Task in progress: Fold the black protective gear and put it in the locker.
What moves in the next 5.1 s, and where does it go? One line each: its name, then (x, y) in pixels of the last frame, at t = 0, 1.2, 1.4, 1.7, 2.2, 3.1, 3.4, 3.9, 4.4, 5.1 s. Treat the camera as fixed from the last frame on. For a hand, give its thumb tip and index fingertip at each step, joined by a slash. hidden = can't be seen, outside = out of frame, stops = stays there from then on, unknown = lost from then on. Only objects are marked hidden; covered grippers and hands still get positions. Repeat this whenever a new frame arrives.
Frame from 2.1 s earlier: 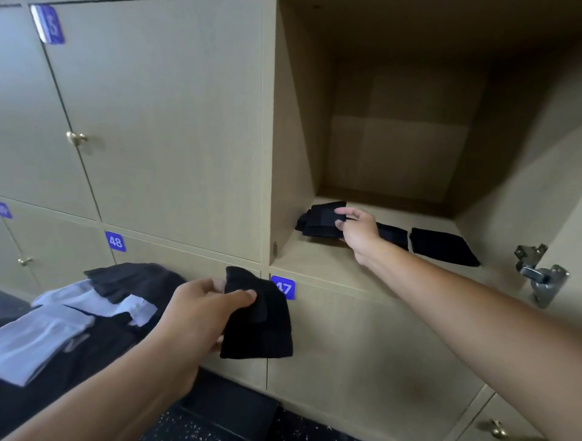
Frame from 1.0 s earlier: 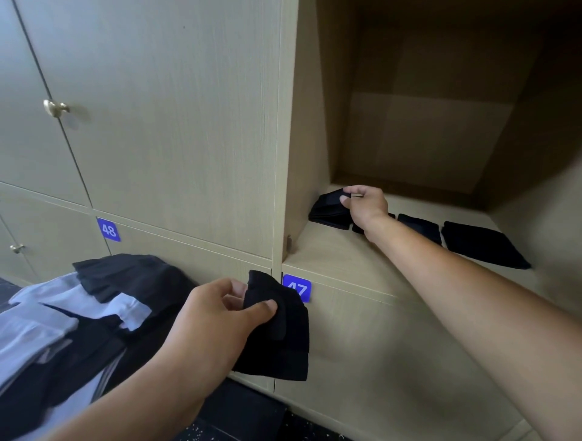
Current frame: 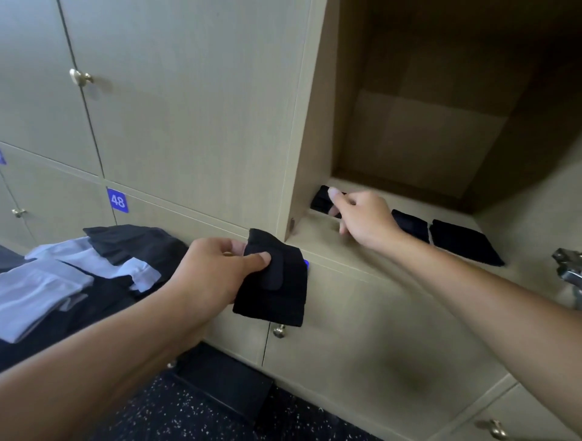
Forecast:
black wrist wrap: (273, 278) (269, 239) (268, 241) (269, 244) (347, 224) (371, 209) (368, 210) stops
left hand: (267, 255)/(263, 263) (248, 239)/(238, 227) (244, 233)/(242, 227) (243, 231)/(242, 229) (270, 252)/(266, 252) (284, 277)/(281, 280) (284, 279)/(282, 284) (230, 297)/(227, 305) stops
right hand: (334, 185)/(332, 217) (292, 233)/(304, 230) (293, 247)/(305, 228) (291, 258)/(283, 243) (360, 231)/(357, 213) (382, 208)/(384, 200) (379, 209)/(379, 206) (363, 223)/(365, 204) (362, 225)/(363, 212) (366, 216)/(373, 219)

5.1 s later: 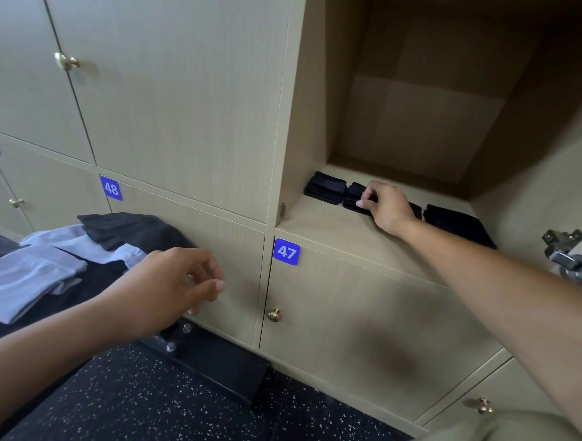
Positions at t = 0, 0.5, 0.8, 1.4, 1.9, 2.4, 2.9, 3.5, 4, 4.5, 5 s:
black knee sleeve with ring pad: hidden hidden outside outside outside outside (153, 432) (241, 317) (240, 286) (243, 264) (254, 268)
left hand: (222, 281)/(218, 287) (209, 298)/(204, 302) (165, 347)/(153, 356) outside outside outside (123, 408)/(155, 330) (188, 350)/(189, 338) (167, 266)/(148, 269) (196, 225)/(179, 237) (264, 230)/(244, 238)
right hand: (358, 201)/(366, 204) (341, 200)/(345, 204) (253, 277)/(256, 277) outside outside outside (194, 374)/(184, 376) (272, 271)/(283, 261) (302, 272)/(296, 260) (295, 234)/(289, 239) (270, 228)/(270, 244)

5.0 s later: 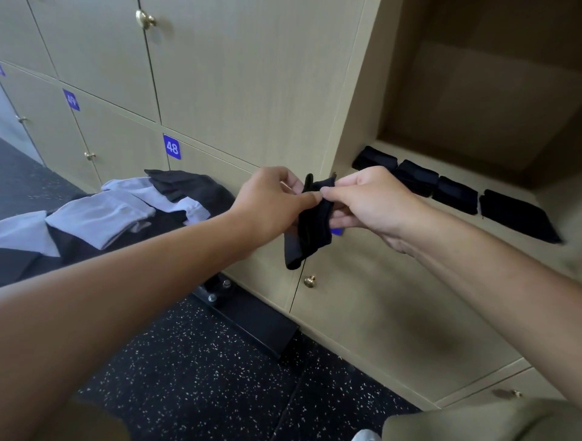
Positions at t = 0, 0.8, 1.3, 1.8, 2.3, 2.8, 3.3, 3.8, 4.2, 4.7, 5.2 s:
black knee sleeve with ring pad: (307, 227) (376, 201) (388, 195) (445, 179) (535, 175) (526, 182) (525, 203) (522, 204) (517, 194) (533, 194) (533, 194)
left hand: (320, 193)/(301, 198) (334, 189)/(313, 165) (333, 191)/(333, 193) (388, 228)/(379, 213) (397, 265)/(397, 248) (398, 269)/(396, 252) (393, 279)/(392, 262) (382, 274)/(379, 261) (351, 260)/(346, 251) (306, 226)/(299, 220) (201, 191)/(198, 175)
right hand: (325, 192)/(324, 207) (369, 181)/(360, 182) (386, 198)/(398, 172) (476, 171)/(449, 166) (545, 174)/(548, 153) (543, 182)/(541, 165) (542, 200)/(542, 196) (478, 196)/(494, 191) (483, 186)/(490, 197) (402, 198)/(406, 201) (318, 202)/(321, 204)

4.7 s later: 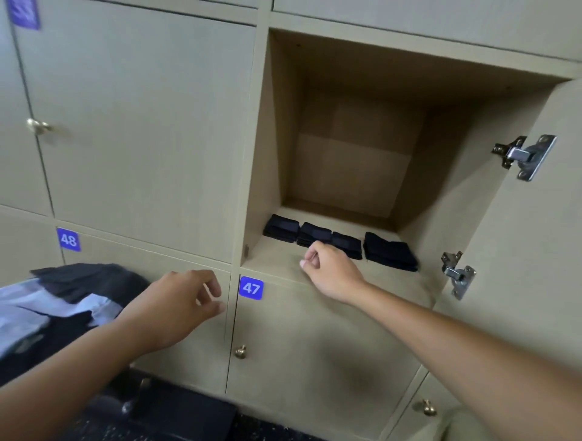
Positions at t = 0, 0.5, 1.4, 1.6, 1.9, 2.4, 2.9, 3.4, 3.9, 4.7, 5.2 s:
black knee sleeve with ring pad: (93, 281) (93, 281) (109, 285) (113, 285) (136, 241) (190, 267) (201, 293) (162, 306) (183, 304) (228, 297) (255, 272)
left hand: (226, 301)/(218, 296) (111, 288)/(106, 271) (144, 311)/(134, 284) (139, 279)/(130, 278) (122, 226)/(119, 239) (158, 210)/(167, 221) (172, 227)/(179, 238) (85, 252)/(85, 263) (128, 279)/(120, 280) (232, 260)/(220, 276) (231, 259)/(227, 246)
right hand: (303, 259)/(307, 260) (234, 275)/(238, 276) (163, 299)/(167, 291) (175, 297)/(177, 289) (186, 279)/(187, 272) (185, 227)/(192, 215) (204, 263)/(196, 260) (212, 328)/(208, 309) (234, 283)/(236, 276) (235, 258)/(238, 258) (259, 254)/(250, 247)

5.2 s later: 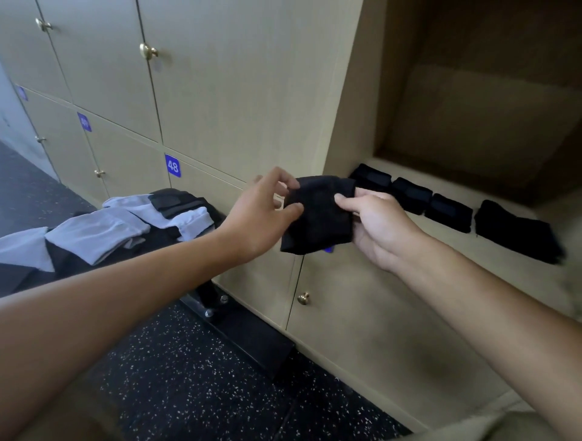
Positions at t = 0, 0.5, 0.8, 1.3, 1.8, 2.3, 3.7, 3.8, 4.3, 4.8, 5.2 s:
black knee sleeve with ring pad: (318, 214) (336, 204) (342, 213) (365, 227) (389, 244) (403, 219) (543, 191) (535, 190) (524, 206) (521, 224) (514, 230)
left hand: (300, 201)/(298, 186) (315, 190)/(297, 174) (312, 194)/(305, 178) (350, 220)/(361, 184) (381, 221)/(374, 184) (374, 226)/(364, 230) (412, 258)/(409, 256) (411, 258)/(408, 256) (405, 257)/(405, 256) (406, 260)/(405, 257) (401, 265)/(400, 262)
right hand: (334, 201)/(326, 192) (362, 201)/(373, 189) (372, 213)/(389, 191) (386, 211)/(401, 199) (393, 225)/(391, 215) (416, 219)/(438, 201) (543, 187)/(540, 173) (538, 186)/(535, 173) (521, 200)/(514, 185) (528, 217)/(527, 211) (486, 204)/(507, 202)

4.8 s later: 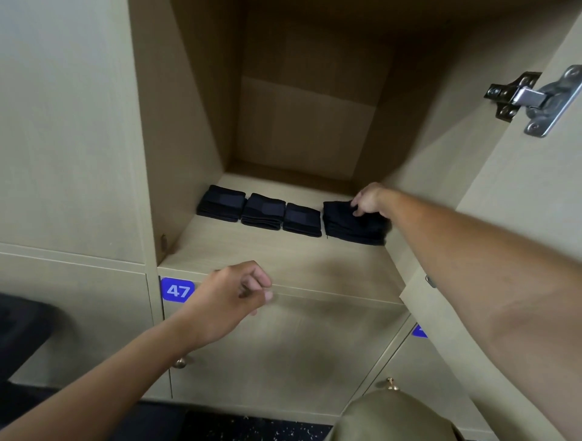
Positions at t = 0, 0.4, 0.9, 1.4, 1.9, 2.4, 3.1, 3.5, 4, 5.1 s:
black knee sleeve with ring pad: (354, 218) (351, 224) (360, 224) (339, 236) stops
black wrist wrap: outside outside outside outside outside outside outside outside outside (121, 275)
left hand: (272, 291)/(270, 288) (268, 298)/(266, 295) (237, 307)/(236, 302) (166, 320)/(161, 314) outside outside (8, 317)/outside outside outside outside
right hand: (357, 211)/(355, 205) (327, 207)/(341, 200) (328, 201)/(333, 208) (253, 230)/(254, 235) (137, 276)/(146, 280) (41, 305)/(61, 306) (63, 313)/(77, 311) (47, 316)/(59, 311) (8, 271)/(19, 271) (131, 263)/(137, 264)

